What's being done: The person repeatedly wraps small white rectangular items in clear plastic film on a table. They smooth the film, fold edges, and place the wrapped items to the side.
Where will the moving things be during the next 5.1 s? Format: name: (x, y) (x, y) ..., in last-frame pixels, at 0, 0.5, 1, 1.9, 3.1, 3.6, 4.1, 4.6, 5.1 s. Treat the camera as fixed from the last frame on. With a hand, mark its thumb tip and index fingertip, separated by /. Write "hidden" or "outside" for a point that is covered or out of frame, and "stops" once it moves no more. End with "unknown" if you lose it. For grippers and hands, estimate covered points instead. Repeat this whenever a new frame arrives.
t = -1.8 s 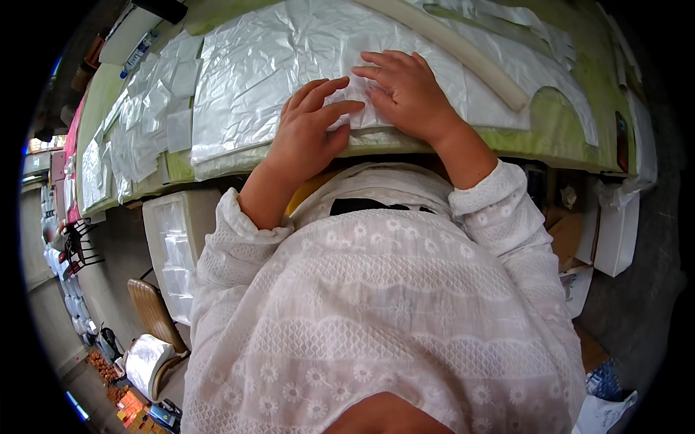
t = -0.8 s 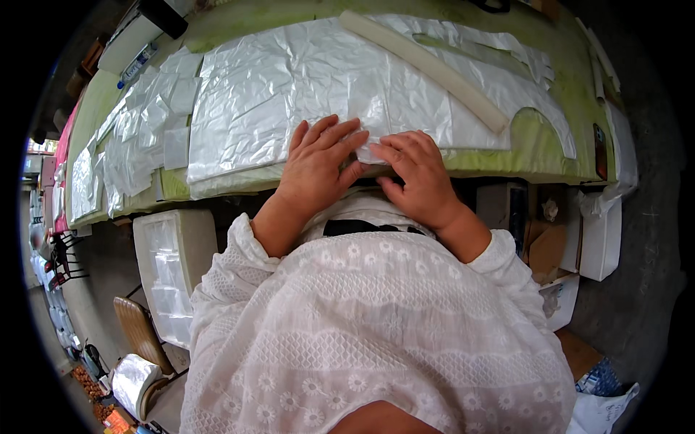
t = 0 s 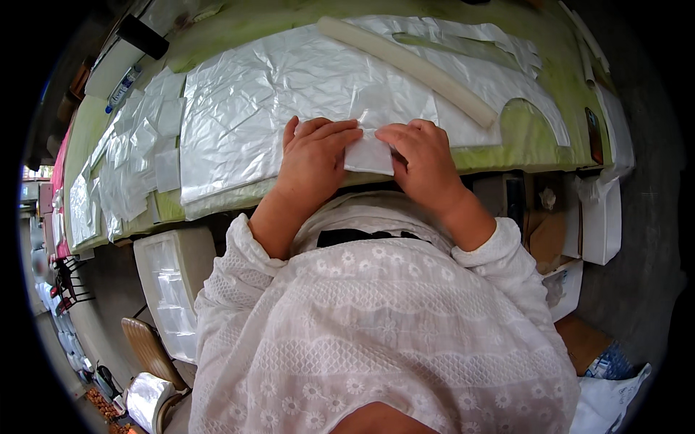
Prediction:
folded translucent white plastic sheet: (369, 136) (366, 114) (369, 108) (344, 196) (261, 86) (194, 59) (195, 54) (189, 56) (189, 56)
long cream-colored tube: (413, 65) (413, 65) (413, 65) (413, 65) (413, 65) (413, 65) (413, 65) (388, 100) (367, 116)
translucent white plastic sheet: (353, 78) (353, 78) (353, 78) (353, 78) (353, 78) (353, 78) (353, 78) (353, 78) (446, 70)
left hand: (339, 159)/(354, 133) (346, 125)/(339, 122) (372, 131)/(369, 96) (341, 202)/(336, 169) (253, 111)/(253, 74) (192, 60)/(193, 52) (203, 60)/(202, 51) (388, 106)/(396, 74) (454, 128)/(468, 110)
right hand: (392, 156)/(383, 140) (383, 117)/(392, 122) (384, 118)/(383, 91) (358, 189)/(357, 140) (356, 160)/(347, 138) (353, 165)/(345, 153) (366, 158)/(356, 144) (408, 159)/(410, 118) (455, 151)/(452, 143)

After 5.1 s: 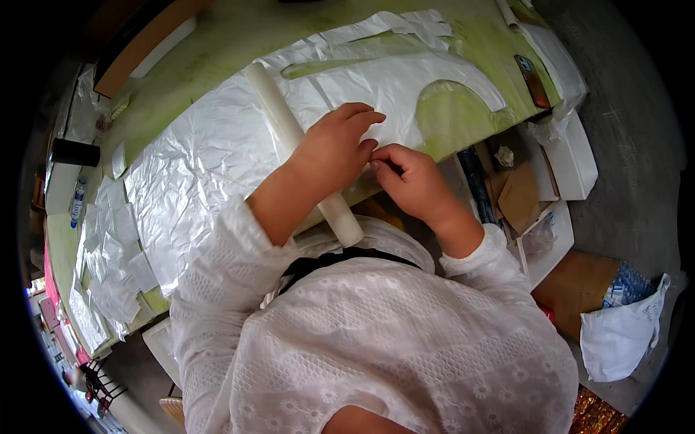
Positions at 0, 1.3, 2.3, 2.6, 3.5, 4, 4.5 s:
long cream-colored tube: (299, 150) (299, 150) (299, 150) (299, 150) (258, 171) stops
translucent white plastic sheet: (309, 125) (340, 112) (298, 124) (283, 130) (252, 149) (241, 148) (239, 151)
left hand: (368, 146)/(377, 121) (374, 126)/(368, 129) (204, 178)/(178, 159) (267, 176)/(255, 145) (258, 206)/(251, 180) (254, 210)/(243, 186) (257, 214)/(241, 185)
right hand: (377, 168)/(372, 161) (398, 147)/(397, 138) (381, 107)/(380, 84) (367, 132)/(360, 114) (256, 150)/(238, 125) (397, 21)/(426, 12) (281, 108)/(284, 74)

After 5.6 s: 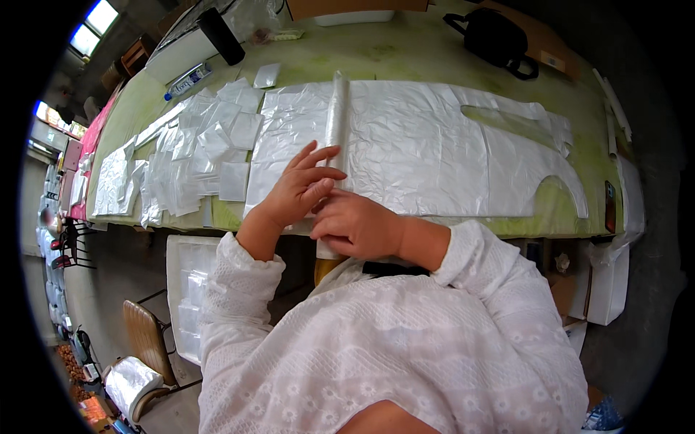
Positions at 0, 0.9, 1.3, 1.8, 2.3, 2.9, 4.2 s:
long cream-colored tube: (332, 161) (267, 149) (363, 159) (385, 170) (474, 224) (432, 166) (477, 136)
translucent white plastic sheet: (336, 136) (274, 126) (356, 120) (363, 117) (358, 116) (394, 134) (409, 154)
left hand: (332, 184)/(336, 176) (278, 158)/(259, 127) (366, 127)/(337, 101) (373, 107)/(341, 88) (348, 88)/(342, 79) (397, 212)/(392, 172) (399, 193)/(392, 161)
right hand: (332, 239)/(321, 237) (376, 251)/(367, 245) (380, 231)/(379, 198) (414, 251)/(408, 212) (524, 302)/(510, 274) (482, 213)/(485, 185) (420, 182)/(422, 183)

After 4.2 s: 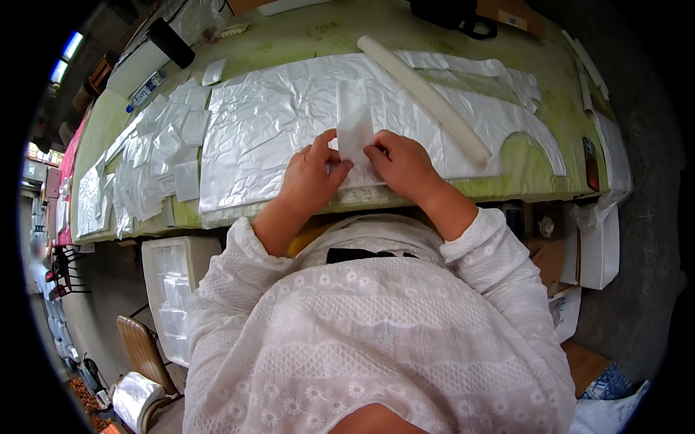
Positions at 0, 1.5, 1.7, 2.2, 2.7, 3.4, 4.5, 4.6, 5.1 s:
long cream-colored tube: (429, 98) (429, 98) (429, 98) (429, 98) (429, 98) (429, 98) (429, 98) (429, 98) (406, 115)
translucent white plastic sheet: (354, 125) (360, 176) (360, 167) (362, 154) (358, 150) (345, 210) (215, 73) (217, 68) (219, 66)
left hand: (348, 166)/(337, 135) (348, 206)/(354, 171) (339, 186)/(346, 168) (348, 164)/(342, 152) (364, 190)/(360, 148) (334, 219)/(340, 196) (228, 71)/(218, 63) (227, 69)/(213, 59) (385, 107)/(391, 76)
right hand: (368, 152)/(372, 154) (389, 197)/(382, 180) (381, 187)/(376, 175) (378, 167)/(385, 171) (372, 157)/(374, 134) (357, 210)/(351, 179) (369, 212)/(362, 200) (376, 202)/(370, 188) (413, 200)/(409, 165)

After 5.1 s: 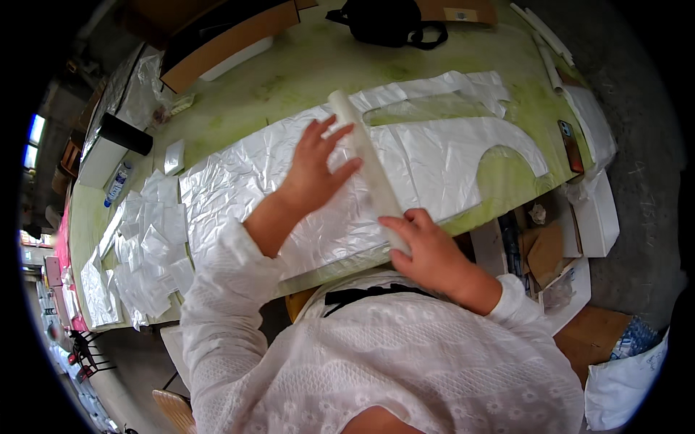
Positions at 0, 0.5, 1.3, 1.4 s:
long cream-colored tube: (370, 168) (372, 203) stops
translucent white plastic sheet: (353, 184) (353, 184) (389, 165) (389, 164)
left hand: (348, 163)/(346, 130) (426, 191)/(432, 158) (433, 171)/(428, 172) (433, 172)/(429, 173)
right hand: (397, 253)/(386, 220) (412, 238)/(405, 223) (459, 182)/(460, 169) (458, 178)/(458, 165)

